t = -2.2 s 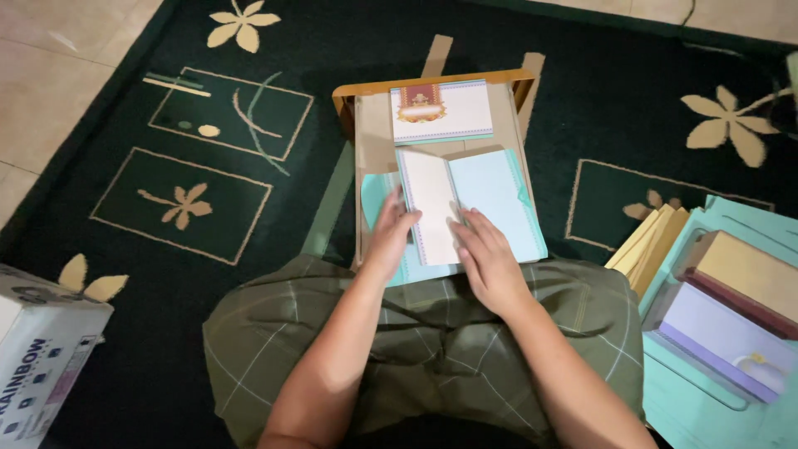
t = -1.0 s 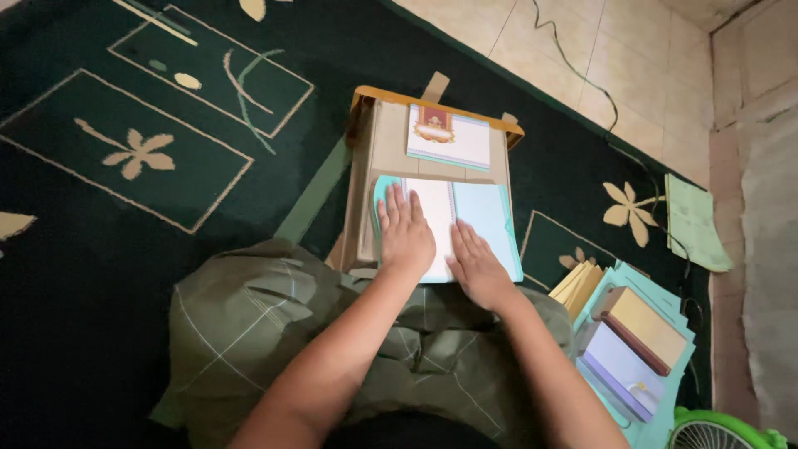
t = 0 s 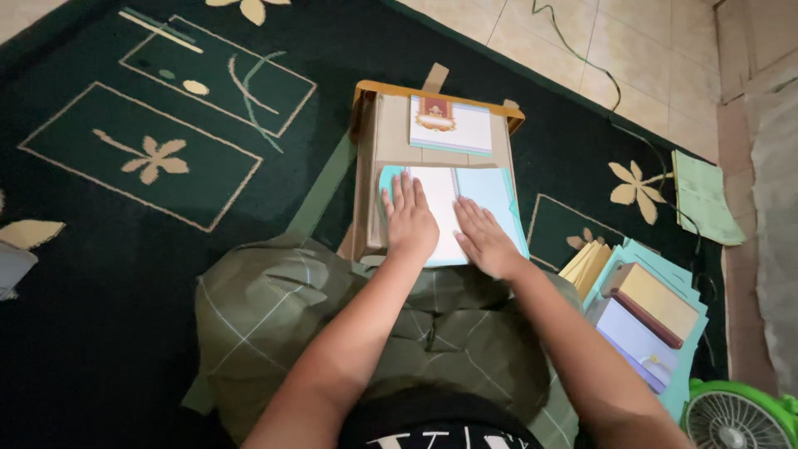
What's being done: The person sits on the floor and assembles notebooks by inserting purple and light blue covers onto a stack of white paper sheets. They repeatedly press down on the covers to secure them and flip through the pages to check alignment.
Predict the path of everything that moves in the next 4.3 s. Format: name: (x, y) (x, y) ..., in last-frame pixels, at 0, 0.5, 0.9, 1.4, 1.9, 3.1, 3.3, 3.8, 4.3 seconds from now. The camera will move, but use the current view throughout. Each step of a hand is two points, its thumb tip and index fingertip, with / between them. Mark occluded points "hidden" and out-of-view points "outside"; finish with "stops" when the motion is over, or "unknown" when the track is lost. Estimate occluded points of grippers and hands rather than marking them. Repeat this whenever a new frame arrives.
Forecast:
white and teal folding card with red and gold emblem: (436, 217) (440, 215) (436, 213) (436, 213) (433, 213) (437, 211) (441, 208) (454, 165) (431, 212)
left hand: (421, 210)/(416, 181) (421, 211)/(415, 181) (423, 210)/(417, 179) (421, 208)/(416, 180) (423, 209)/(417, 179) (421, 207)/(417, 177) (440, 212)/(442, 165) (423, 177)/(413, 184) (439, 210)/(441, 185)
right hand: (457, 236)/(456, 206) (444, 179)/(447, 154) (444, 218)/(443, 188) (443, 177)/(450, 155) (446, 227)/(444, 197) (458, 209)/(468, 207) (456, 225)/(461, 209) (495, 203)/(530, 180) (462, 228)/(465, 210)

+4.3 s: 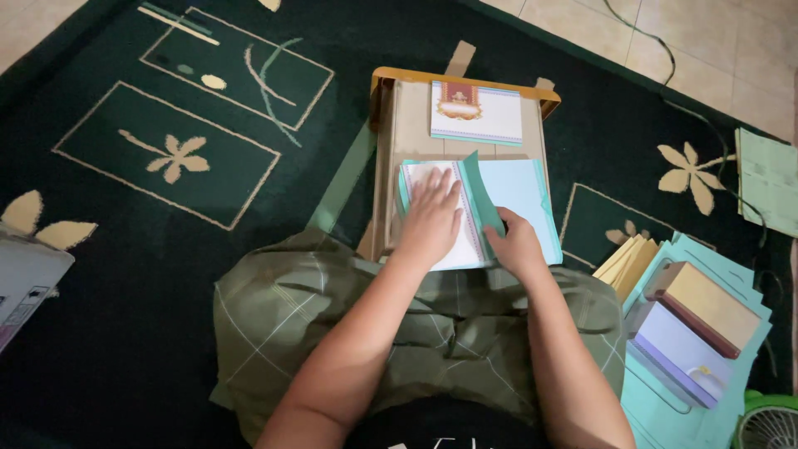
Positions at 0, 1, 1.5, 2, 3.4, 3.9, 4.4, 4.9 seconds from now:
left hand: (459, 212)/(461, 184) (455, 221)/(452, 189) (456, 220)/(449, 185) (448, 215)/(443, 182) (442, 209)/(443, 181) (456, 224)/(479, 221) (467, 210)/(473, 215) (453, 206)/(446, 174)
right hand: (485, 229)/(489, 209) (465, 198)/(454, 167) (474, 253)/(467, 219) (454, 192)/(452, 161) (460, 237)/(465, 186) (513, 217)/(507, 202) (507, 206)/(485, 204) (473, 238)/(457, 210)

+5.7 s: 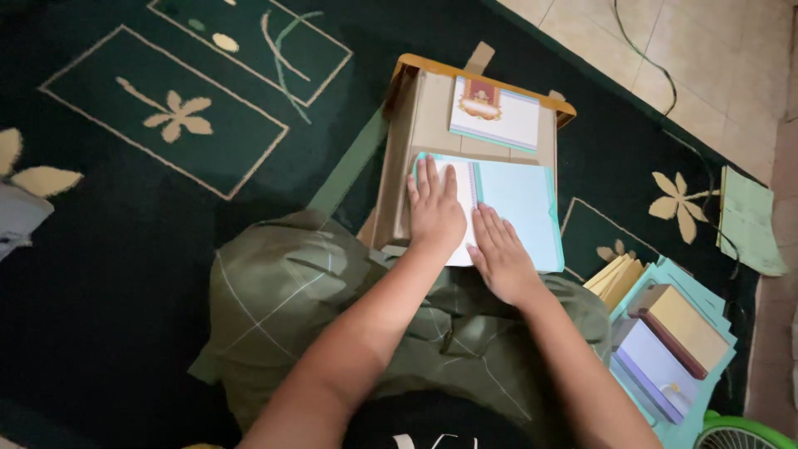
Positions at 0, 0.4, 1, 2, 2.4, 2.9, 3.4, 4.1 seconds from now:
white and teal folding card with red and gold emblem: (449, 212) (450, 213) (451, 211) (451, 210) (452, 210) (455, 205) (529, 121) (506, 110)
left hand: (454, 199)/(450, 168) (454, 196)/(449, 169) (451, 197)/(451, 167) (451, 196)/(448, 165) (462, 206)/(454, 171) (459, 251)/(459, 242) (500, 113)/(491, 101) (490, 131)/(467, 98)
right hand: (471, 250)/(474, 214) (458, 177)/(469, 152) (471, 246)/(473, 209) (465, 225)/(469, 190) (467, 218)/(476, 184) (533, 215)/(523, 192) (557, 146)/(580, 128) (535, 130)/(552, 117)

